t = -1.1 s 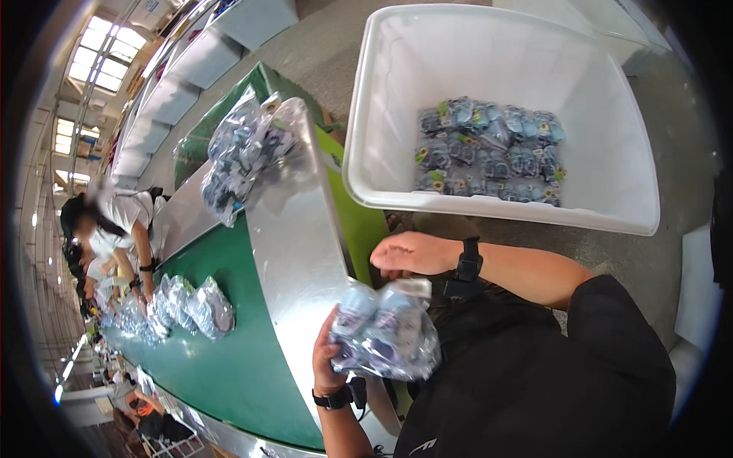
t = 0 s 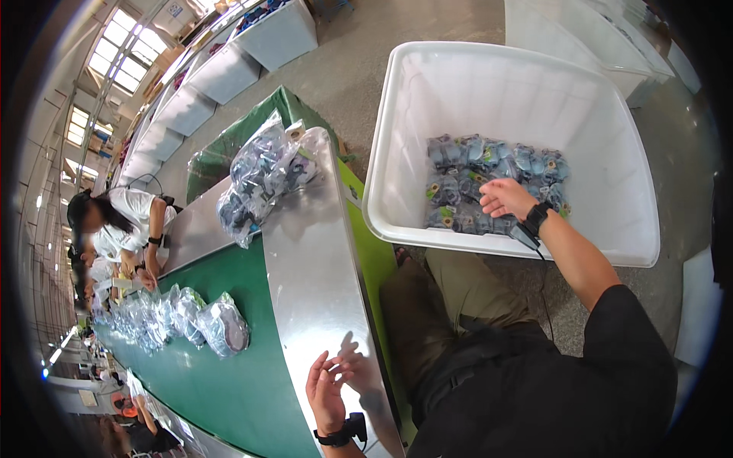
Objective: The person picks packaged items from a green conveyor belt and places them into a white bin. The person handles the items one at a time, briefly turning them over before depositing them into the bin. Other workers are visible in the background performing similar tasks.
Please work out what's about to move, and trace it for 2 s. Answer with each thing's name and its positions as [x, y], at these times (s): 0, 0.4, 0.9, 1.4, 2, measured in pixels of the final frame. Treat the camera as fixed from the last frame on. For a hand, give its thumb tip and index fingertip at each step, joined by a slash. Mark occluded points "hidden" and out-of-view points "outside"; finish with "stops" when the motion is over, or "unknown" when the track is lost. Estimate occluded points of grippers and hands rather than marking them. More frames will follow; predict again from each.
bagged pair of small blue shoes: [225, 324] [225, 324] [233, 323] [267, 342] [296, 328]
left hand: [324, 371]/[326, 352] [289, 345]/[286, 333] [221, 329]/[217, 338] [274, 358]/[258, 351] [282, 353]/[273, 338]
right hand: [483, 186]/[482, 193] [485, 230]/[484, 224] [480, 233]/[483, 229] stops

